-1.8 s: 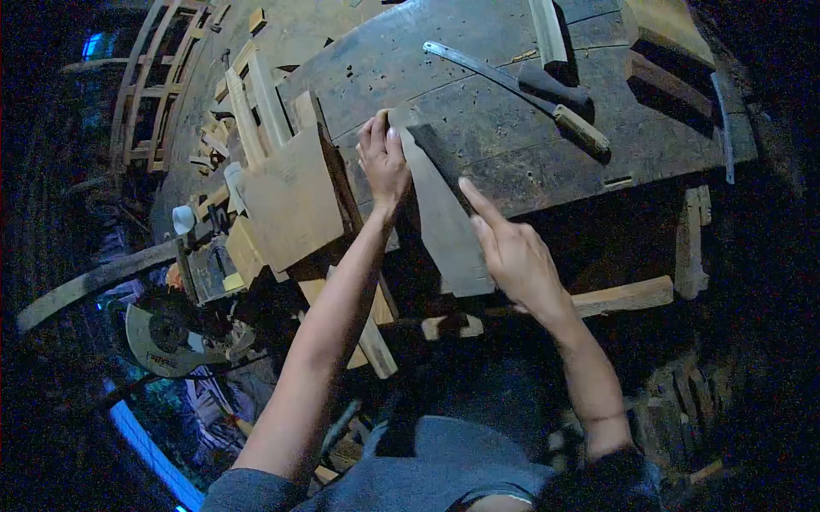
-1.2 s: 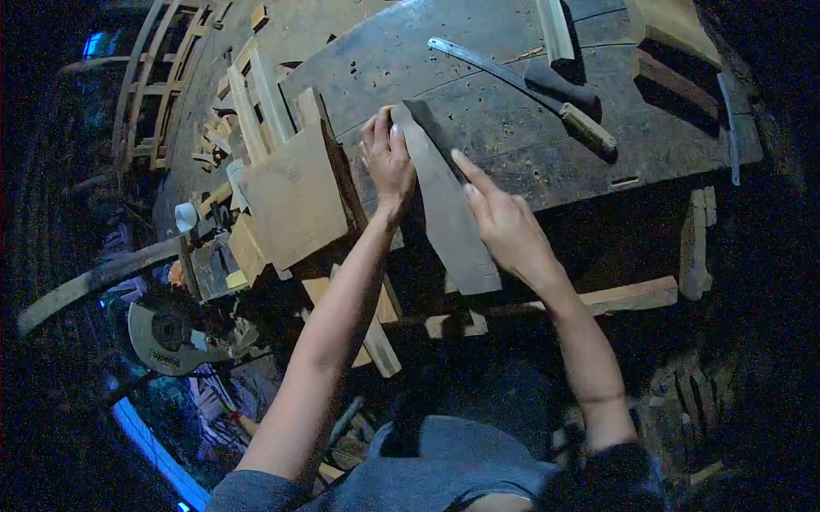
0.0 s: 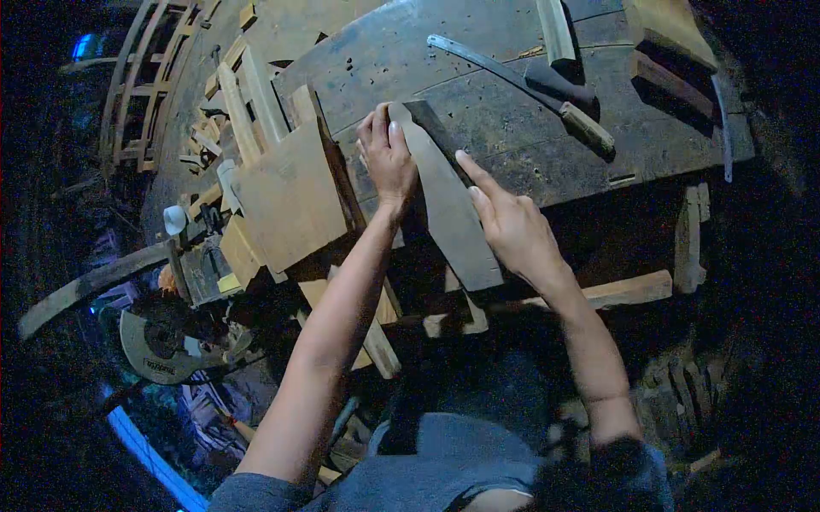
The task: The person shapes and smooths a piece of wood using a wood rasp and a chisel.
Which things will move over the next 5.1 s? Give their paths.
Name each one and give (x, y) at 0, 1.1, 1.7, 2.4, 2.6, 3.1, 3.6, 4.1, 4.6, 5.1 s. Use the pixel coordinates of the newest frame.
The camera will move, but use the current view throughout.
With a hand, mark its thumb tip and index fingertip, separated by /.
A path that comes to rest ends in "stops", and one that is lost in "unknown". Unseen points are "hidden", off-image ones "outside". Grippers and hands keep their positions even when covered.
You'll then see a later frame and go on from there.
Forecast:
curved pale wooden workpiece: (446, 202) (443, 199) (447, 217) (454, 231) (447, 211) (430, 227) (445, 196) (429, 146) stops
wide chisel with brown handle: (463, 164) (462, 165) (474, 205) (494, 231) (520, 244) (549, 259) (565, 254) (565, 269) stops
left hand: (394, 125)/(385, 104) (390, 122)/(379, 104) (414, 137)/(409, 114) (443, 147)/(411, 113) (480, 226)/(421, 177) (427, 250)/(460, 169) (435, 203)/(472, 169) (425, 140)/(463, 117) (417, 127)/(462, 115) (410, 128)/(452, 117)
right hand: (476, 193)/(468, 154) (473, 184)/(465, 144) (472, 237)/(479, 193) (499, 249)/(501, 211) (524, 261)/(527, 227) (549, 279)/(554, 246) (565, 274)/(571, 241) (563, 296)/(574, 254) (590, 304)/(580, 257) (581, 304)/(569, 257)

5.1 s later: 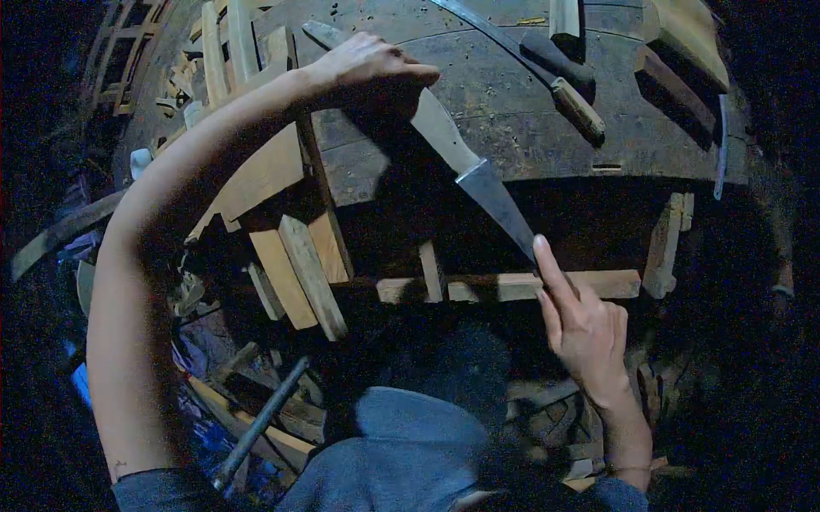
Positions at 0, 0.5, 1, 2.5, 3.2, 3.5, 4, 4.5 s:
curved pale wooden workpiece: (401, 97) (399, 95) (398, 96) (394, 96) (394, 94) (395, 99) (414, 86) (410, 98)
wide chisel with brown handle: (534, 256) (526, 230) (523, 235) (509, 217) (512, 215) (497, 181) (555, 229) (514, 172)
left hand: (385, 78)/(434, 72) (400, 81)/(423, 71) (403, 87)/(425, 73) (407, 84)/(420, 69) (398, 81)/(425, 67) (389, 75)/(432, 62) (407, 61)/(423, 49) (393, 114)/(399, 76)
right hand: (547, 289)/(540, 236) (538, 272)/(538, 216) (529, 271)/(529, 219) (519, 253)/(522, 196) (526, 250)/(523, 198) (513, 215)/(511, 164) (553, 258)/(563, 215) (516, 190)/(514, 160)

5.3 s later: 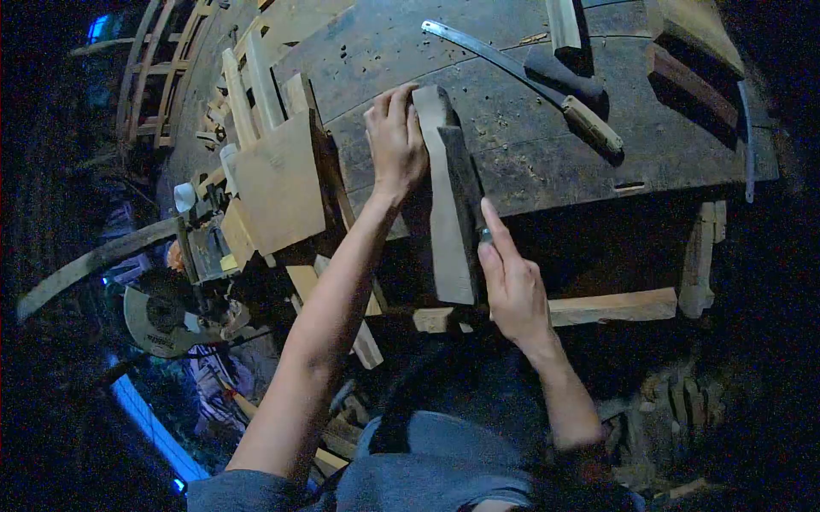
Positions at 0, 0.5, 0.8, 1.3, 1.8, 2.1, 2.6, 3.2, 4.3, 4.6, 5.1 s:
curved pale wooden workpiece: (445, 198) (444, 197) (444, 197) (441, 195) (441, 194) (440, 195) (439, 194) (439, 192) (445, 191) (432, 170) (422, 190)
wide chisel with brown handle: (480, 224) (479, 222) (473, 216) (467, 219) (459, 181) (453, 175) (455, 191) (450, 171) (482, 224) (481, 251) (495, 274)
left hand: (411, 105)/(414, 86) (410, 108)/(411, 87) (410, 106)/(409, 85) (404, 108)/(404, 89) (397, 107)/(398, 86) (392, 107)/(394, 87) (392, 106)/(392, 86) (392, 104)/(392, 87) (384, 100)/(374, 82) (457, 185)/(395, 154) (438, 225)/(406, 158)
right hand: (485, 250)/(492, 203) (483, 251)/(494, 199) (480, 245)/(488, 193) (473, 248)/(480, 200) (468, 204)/(471, 159) (460, 195)/(464, 154) (459, 204)/(461, 164) (456, 182)/(458, 140) (487, 225)/(488, 199) (498, 258)/(467, 277) (506, 287)/(467, 271)

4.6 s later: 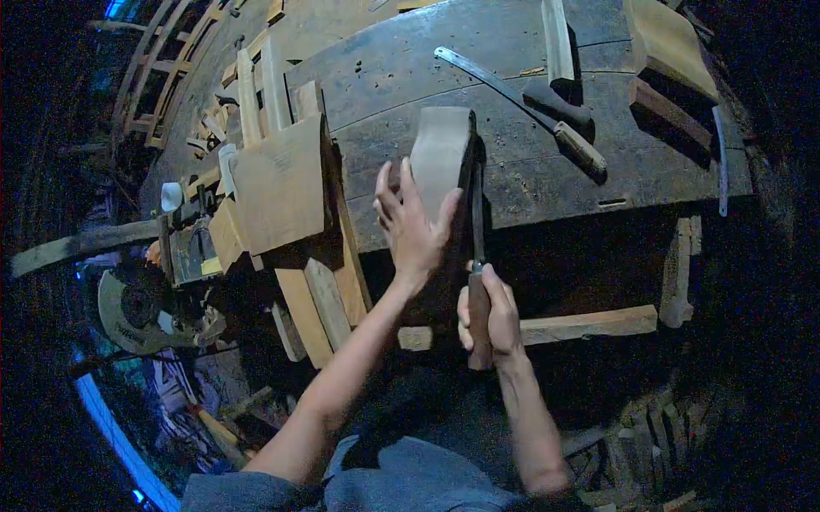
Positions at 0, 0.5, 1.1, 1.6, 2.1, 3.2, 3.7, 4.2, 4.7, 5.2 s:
curved pale wooden workpiece: (436, 179) (423, 198) (429, 160) (419, 169) (421, 151) (421, 143) (423, 139) (423, 138) (423, 137) (418, 133)
wide chisel with brown handle: (478, 256) (492, 277) (581, 299) (516, 294) (509, 291) (474, 288) (464, 262) (464, 270) (461, 252) (464, 228)
left hand: (458, 195)/(402, 162) (436, 233)/(412, 166) (398, 142)/(439, 125) (418, 116)/(427, 80) (406, 73)/(364, 34) stops
right hand: (495, 262)/(463, 282) (504, 287)/(464, 276) (560, 321)/(564, 307) (502, 324)/(517, 304) (497, 320)/(513, 297) (475, 325)/(470, 278) (466, 298)/(456, 252) (462, 307)/(458, 259) (456, 289)/(461, 241) (466, 265)/(461, 214)

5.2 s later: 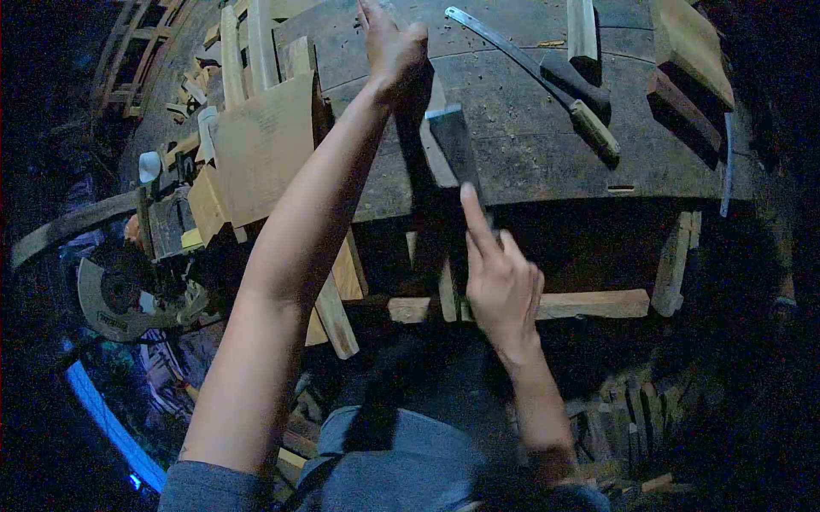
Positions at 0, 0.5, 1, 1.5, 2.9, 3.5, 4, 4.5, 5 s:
curved pale wooden workpiece: (423, 96) (422, 96) (424, 97) (423, 97) (423, 99) (412, 101) (419, 114) (416, 119) (518, 205)
wide chisel with brown handle: (475, 205) (474, 197) (480, 219) (489, 255) (477, 269) (635, 191) (648, 135) stops
left hand: (416, 26)/outside (415, 27)/outside (418, 24)/outside (414, 25)/outside (416, 26)/outside (386, 43)/(361, 25) (378, 64)/(347, 50) (380, 102)/(451, 97) (478, 273)/(508, 162)
right hand: (473, 244)/(473, 190) (471, 233)/(469, 179) (474, 255)/(476, 203) (493, 280)/(497, 237) (487, 306)/(486, 259) (635, 212)/(656, 174) (589, 134)/(596, 105) (586, 125)/(592, 96) (588, 126)/(593, 97)

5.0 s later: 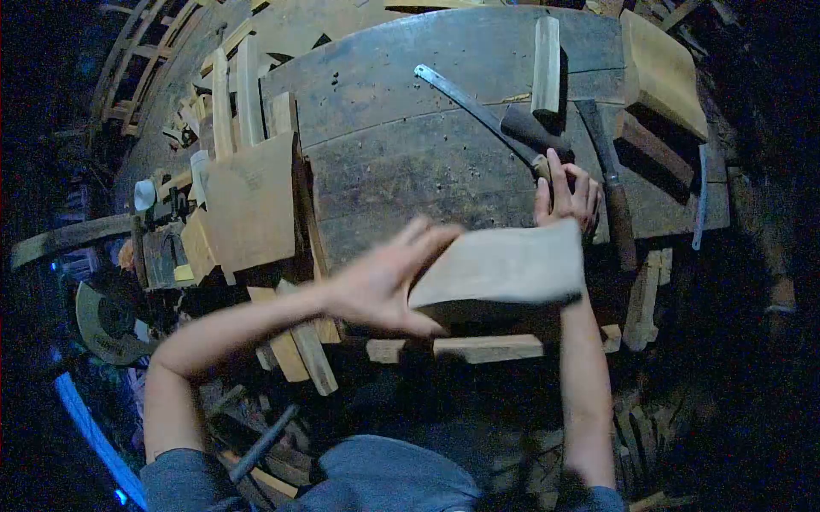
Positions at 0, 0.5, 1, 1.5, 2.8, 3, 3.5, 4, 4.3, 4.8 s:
curved pale wooden workpiece: (468, 269) (391, 301) (388, 189) (400, 220) (390, 212) (392, 226) (362, 279) (367, 275) (381, 262) (390, 261)
wide chisel with brown handle: (612, 182) (612, 182) (612, 182) (612, 182) (612, 182) (612, 182) (610, 180) (479, 281) (459, 281) (453, 281)
long thin metal blade with pale wooden handle: (506, 138) (524, 116) (540, 117) (489, 188) (489, 175) (489, 168) stops
left hand: (432, 329)/(460, 230) (405, 348)/(386, 284) (406, 223)/(358, 158) (415, 244)/(365, 176) (415, 242)/(352, 180) (417, 247)/(356, 182) (384, 265)/(368, 202) (407, 260)/(381, 193) (429, 254)/(394, 186) (440, 249)/(399, 184)
right hand: (548, 181)/(553, 153) (570, 184)/(568, 165) (574, 188)/(579, 169) (507, 257)/(515, 236) (508, 226)/(510, 194) (508, 223)/(510, 191) (609, 218)/(629, 178) (468, 341)/(502, 289) (455, 331)/(480, 286) (452, 328)/(464, 277)

